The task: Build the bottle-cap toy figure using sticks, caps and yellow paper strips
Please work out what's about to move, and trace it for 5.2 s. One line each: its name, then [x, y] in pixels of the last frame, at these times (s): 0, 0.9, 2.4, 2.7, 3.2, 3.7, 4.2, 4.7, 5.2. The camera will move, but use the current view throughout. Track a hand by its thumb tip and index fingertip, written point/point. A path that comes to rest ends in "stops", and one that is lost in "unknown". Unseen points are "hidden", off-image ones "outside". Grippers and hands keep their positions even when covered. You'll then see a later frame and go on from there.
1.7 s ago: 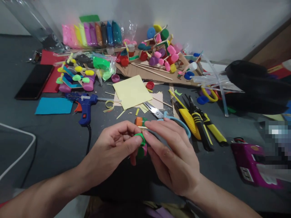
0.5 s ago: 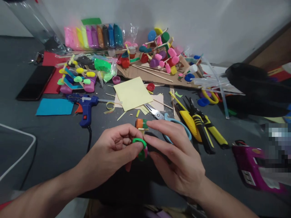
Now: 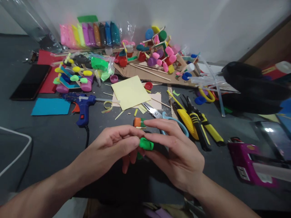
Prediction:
green clay piece: [146, 144] [150, 147] [153, 148] [147, 147] [143, 145] [139, 140] stops
left hand: [144, 137]/[149, 143] [138, 146]/[148, 151] [142, 147]/[149, 136] [149, 145]/[148, 144] [146, 142]/[144, 142] [146, 138]/[143, 140] [144, 135]/[144, 136] [145, 134]/[145, 139] [144, 134]/[142, 140]
right hand: [145, 148]/[143, 138] [148, 154]/[146, 142] [151, 154]/[149, 143] [146, 152]/[144, 143] [146, 150]/[145, 142] [144, 148]/[140, 133] [145, 149]/[139, 131] [140, 153]/[137, 129] [138, 157]/[136, 129]

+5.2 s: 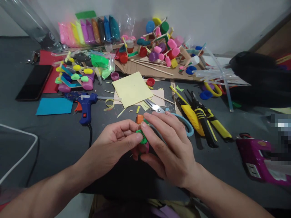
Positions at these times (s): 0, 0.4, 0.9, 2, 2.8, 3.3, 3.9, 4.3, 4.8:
right hand: [141, 154]/[139, 126] [141, 156]/[138, 127] [145, 153]/[140, 124] [140, 155]/[139, 125] [145, 143]/[141, 122] [146, 147]/[141, 124] [134, 153]/[137, 121] [141, 146]/[141, 124] [145, 144]/[144, 130]

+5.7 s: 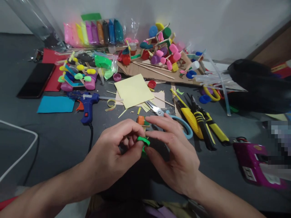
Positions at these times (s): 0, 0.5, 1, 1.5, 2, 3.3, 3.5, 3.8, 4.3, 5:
left hand: [138, 141]/[143, 143] [147, 139]/[144, 138] [146, 136]/[144, 139] [146, 134]/[147, 137] [146, 135]/[147, 136] [144, 136]/[146, 139] [147, 134]/[147, 140] [147, 135]/[146, 140] [145, 138]/[146, 140] [149, 141]/[148, 147]
right hand: [146, 144]/[145, 136] [149, 144]/[147, 138] [152, 144]/[142, 138] [146, 146]/[140, 130] [147, 146]/[140, 128] [153, 148]/[144, 134] [152, 147]/[145, 134] [152, 146]/[144, 133] [152, 147]/[145, 134] [145, 146]/[141, 137]

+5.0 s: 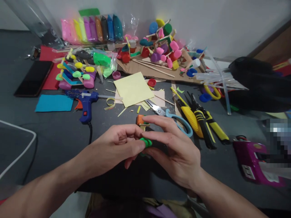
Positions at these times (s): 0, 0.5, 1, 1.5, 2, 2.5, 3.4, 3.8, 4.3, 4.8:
green clay piece: [146, 142] [146, 142] [144, 143] [144, 142] [144, 143] [146, 147] [150, 149] [150, 151] [144, 146] [131, 124]
left hand: [149, 140]/[147, 146] [149, 141]/[144, 148] [150, 141]/[145, 142] [154, 141]/[144, 142] [149, 141]/[142, 142] [148, 145]/[143, 149] [149, 145]/[145, 150] [149, 150]/[144, 153] [148, 145]/[145, 149] [135, 122]/[133, 124]
right hand: [145, 145]/[140, 136] [143, 147]/[140, 136] [144, 145]/[143, 140] [144, 145]/[142, 141] [143, 147]/[141, 140] [143, 150]/[140, 143] [144, 152]/[144, 144] [141, 154]/[140, 145] [150, 151]/[146, 133] [155, 126]/[154, 127]

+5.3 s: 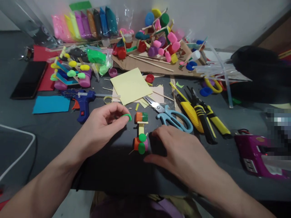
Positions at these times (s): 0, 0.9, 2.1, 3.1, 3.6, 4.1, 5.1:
green clay piece: [128, 116] [130, 117] [136, 142] [135, 144] [135, 144] hidden hidden
bottle-cap toy with orange wheels: [141, 133] [145, 124] [143, 145] stops
left hand: [130, 115]/[129, 117] [131, 115]/[129, 118] [139, 139]/[140, 145] [136, 140]/[136, 146] [135, 141]/[138, 145] [137, 144]/[138, 152] [138, 143]/[136, 150]
right hand: [145, 155]/[156, 142] [138, 138]/[151, 138] [148, 142]/[148, 146] [144, 142]/[141, 144] [144, 142]/[142, 145] stops

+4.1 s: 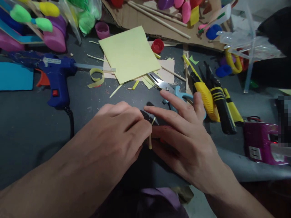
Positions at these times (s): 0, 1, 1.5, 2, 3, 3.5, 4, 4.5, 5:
green clay piece: hidden hidden hidden hidden hidden hidden hidden [143, 137] [130, 125]
bottle-cap toy with orange wheels: [151, 140] [150, 139] [150, 140] [150, 140] [148, 138] [149, 138] [150, 141] [148, 137] [145, 130]
left hand: [142, 138]/[142, 147] [143, 137]/[140, 145] [143, 138]/[141, 145] [146, 139]/[149, 143] [139, 136]/[140, 143] [141, 142]/[140, 152] [141, 140]/[142, 149] [138, 138]/[138, 145] [125, 123]/[129, 127]
right hand: [152, 133]/[149, 138] [152, 132]/[150, 138] [150, 132]/[148, 138] [149, 132]/[148, 139] [150, 132]/[148, 137] [150, 131]/[149, 139] [149, 132]/[149, 140] [149, 134]/[149, 137] [153, 128]/[149, 131]

